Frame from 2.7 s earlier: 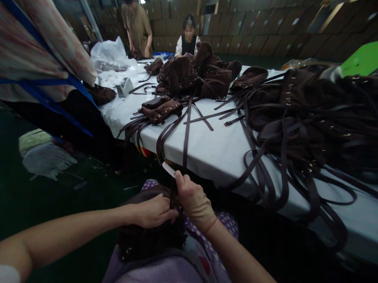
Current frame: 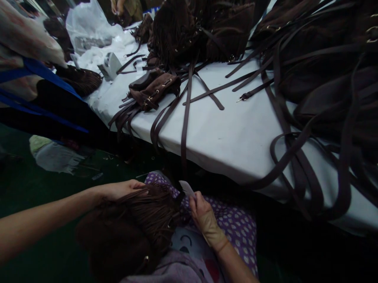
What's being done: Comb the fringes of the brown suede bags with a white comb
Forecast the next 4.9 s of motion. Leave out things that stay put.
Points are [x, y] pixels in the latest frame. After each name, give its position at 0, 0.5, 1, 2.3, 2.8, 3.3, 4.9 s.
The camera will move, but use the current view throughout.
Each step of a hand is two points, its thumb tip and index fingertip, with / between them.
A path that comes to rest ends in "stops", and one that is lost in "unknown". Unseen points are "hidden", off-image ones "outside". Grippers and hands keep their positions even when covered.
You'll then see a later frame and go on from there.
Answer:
white plastic comb: [189, 192] [174, 186] [172, 150] hidden [193, 203] [171, 215] [203, 197]
brown suede fringed bag: [130, 232] [133, 229] [118, 239] [140, 247] [133, 237] [130, 236] [131, 257]
left hand: [151, 193]/[155, 197] [150, 192]/[156, 194] [112, 219]/[120, 211] [155, 185]/[159, 191] [163, 248]/[175, 238] [165, 249]/[175, 252] [180, 209]/[179, 197]
right hand: [192, 197]/[189, 198] [179, 195]/[174, 187] [179, 167]/[172, 153] unknown

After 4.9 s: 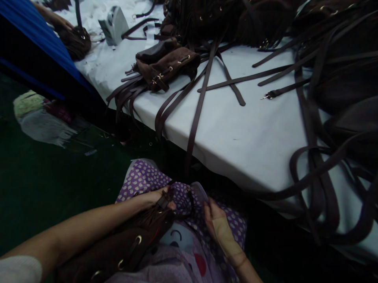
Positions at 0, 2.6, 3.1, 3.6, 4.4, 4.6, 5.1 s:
white plastic comb: [201, 196] hidden hidden hidden [223, 202] [186, 198] [205, 197]
brown suede fringed bag: [121, 248] hidden hidden [136, 230] [139, 247] [135, 251] [127, 253]

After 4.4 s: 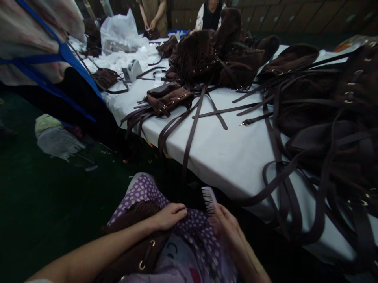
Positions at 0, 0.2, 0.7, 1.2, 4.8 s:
white plastic comb: [211, 203] [180, 203] [197, 201] [191, 188] [253, 239]
brown suede fringed bag: [137, 244] [134, 246] [128, 244] [121, 245] [183, 221]
left hand: [185, 208]/[181, 214] [169, 197]/[171, 182] [141, 211]/[148, 205] [125, 222]/[138, 206] [132, 191]/[140, 211]
right hand: [214, 204]/[210, 203] [177, 208]/[180, 204] [195, 205]/[193, 208] [215, 214]/[209, 199] [272, 236]/[238, 215]

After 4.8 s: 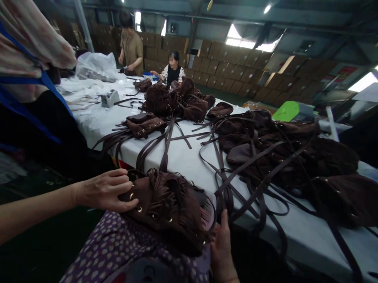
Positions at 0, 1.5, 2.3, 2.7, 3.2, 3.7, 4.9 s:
white plastic comb: [211, 214] hidden [197, 197] [201, 194] [171, 206] [151, 208] [184, 153]
brown suede fringed bag: [168, 210] [145, 213] [150, 225] [144, 222] [137, 209] [156, 187] [173, 177]
left hand: [128, 194]/[138, 205] [108, 172]/[123, 168] [122, 192]/[120, 194] [114, 194]/[117, 194] [142, 169]/[147, 177] [158, 148]/[158, 154] [185, 119]/[182, 126]

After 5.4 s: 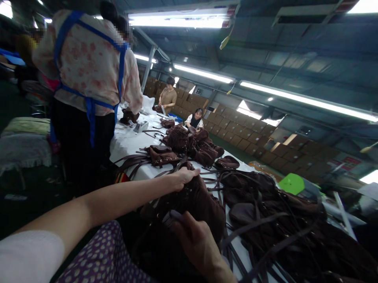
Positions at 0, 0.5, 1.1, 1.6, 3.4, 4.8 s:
white plastic comb: [176, 218] [154, 246] [185, 212] [224, 239] hidden hidden
brown suede fringed bag: [192, 206] [197, 176] [199, 180] [199, 162] [184, 162] [180, 148]
left hand: [204, 171]/[201, 176] [200, 156]/[199, 157] [215, 160]/[212, 160] [208, 150]/[203, 148] [189, 141]/[184, 139] [191, 119]/[187, 118]
right hand: [177, 224]/[178, 226] [177, 242]/[177, 250] [191, 208]/[192, 210] [227, 238]/[222, 245] unknown

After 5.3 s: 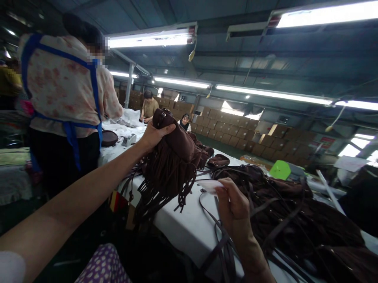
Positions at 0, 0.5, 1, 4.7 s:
white plastic comb: [213, 186] [151, 213] [193, 212] hidden
brown suede fringed bag: [171, 156] [177, 160] [159, 159] [171, 163]
left hand: [175, 126]/[170, 122] [176, 129]/[173, 130] [170, 132]/[167, 133] [172, 138]/[174, 141]
right hand: [219, 186]/[214, 187] [161, 209]/[160, 214] [194, 211]/[199, 216] unknown

